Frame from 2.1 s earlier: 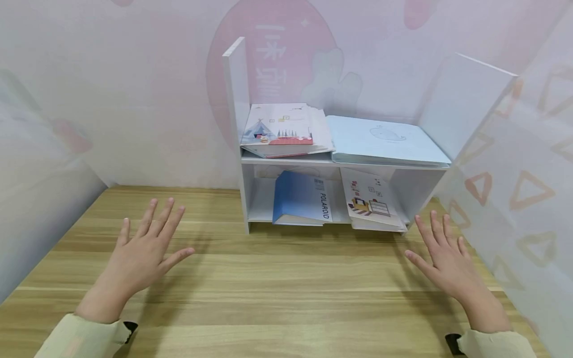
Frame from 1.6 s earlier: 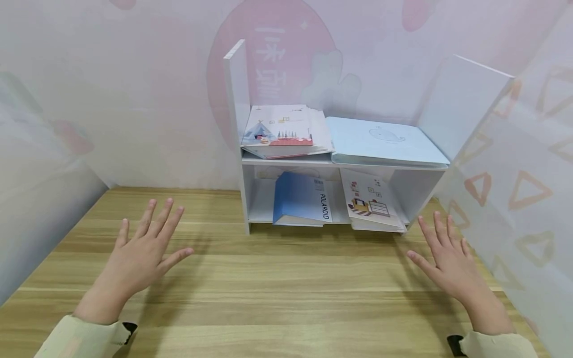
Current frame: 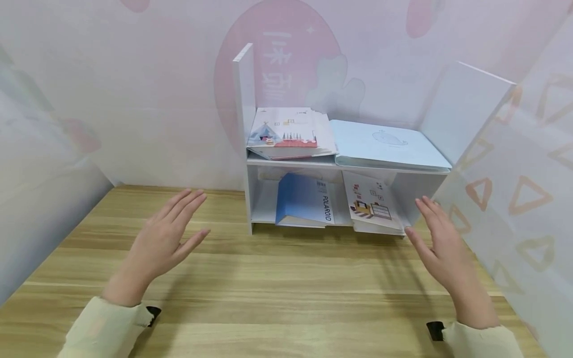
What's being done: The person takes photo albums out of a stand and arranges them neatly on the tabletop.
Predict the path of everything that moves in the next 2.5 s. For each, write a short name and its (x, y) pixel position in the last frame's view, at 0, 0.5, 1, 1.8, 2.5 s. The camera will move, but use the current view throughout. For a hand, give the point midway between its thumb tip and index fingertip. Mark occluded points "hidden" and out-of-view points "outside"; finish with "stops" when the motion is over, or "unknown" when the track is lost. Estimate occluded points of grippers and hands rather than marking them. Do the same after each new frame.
left hand: (200, 212) (207, 208) (217, 198) (243, 183) (253, 166)
right hand: (402, 213) (395, 205) (384, 194) (355, 173) (332, 155)

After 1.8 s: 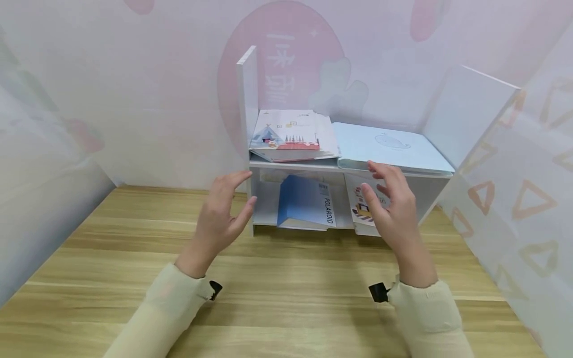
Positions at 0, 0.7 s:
left hand: (246, 185) (256, 168)
right hand: (358, 175) (334, 158)

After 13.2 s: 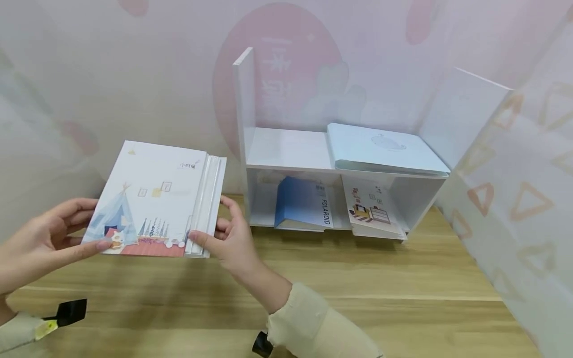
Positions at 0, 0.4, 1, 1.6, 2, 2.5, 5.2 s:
white photo album with tent illustration: (157, 197) (157, 213) (155, 231) (155, 242) (156, 249) (157, 255) (162, 269)
left hand: (106, 227) (105, 239) (106, 255) (106, 266) (111, 272) (113, 275) unknown
right hand: (196, 214) (191, 227) (181, 243) (182, 255) (184, 260) (185, 266) (193, 279)

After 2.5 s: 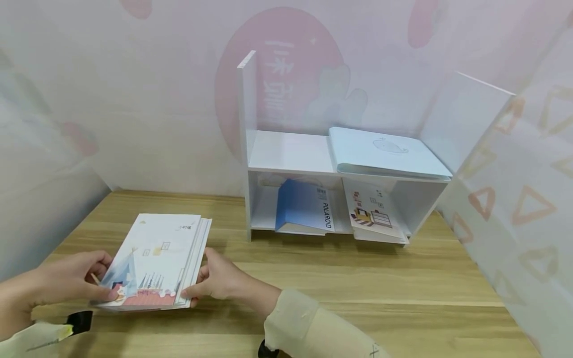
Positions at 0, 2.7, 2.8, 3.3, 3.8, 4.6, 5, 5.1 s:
white photo album with tent illustration: (157, 259) (162, 273) stops
right hand: (185, 269) (193, 283) (194, 283) (193, 291) (217, 268) (255, 234) (276, 221) unknown

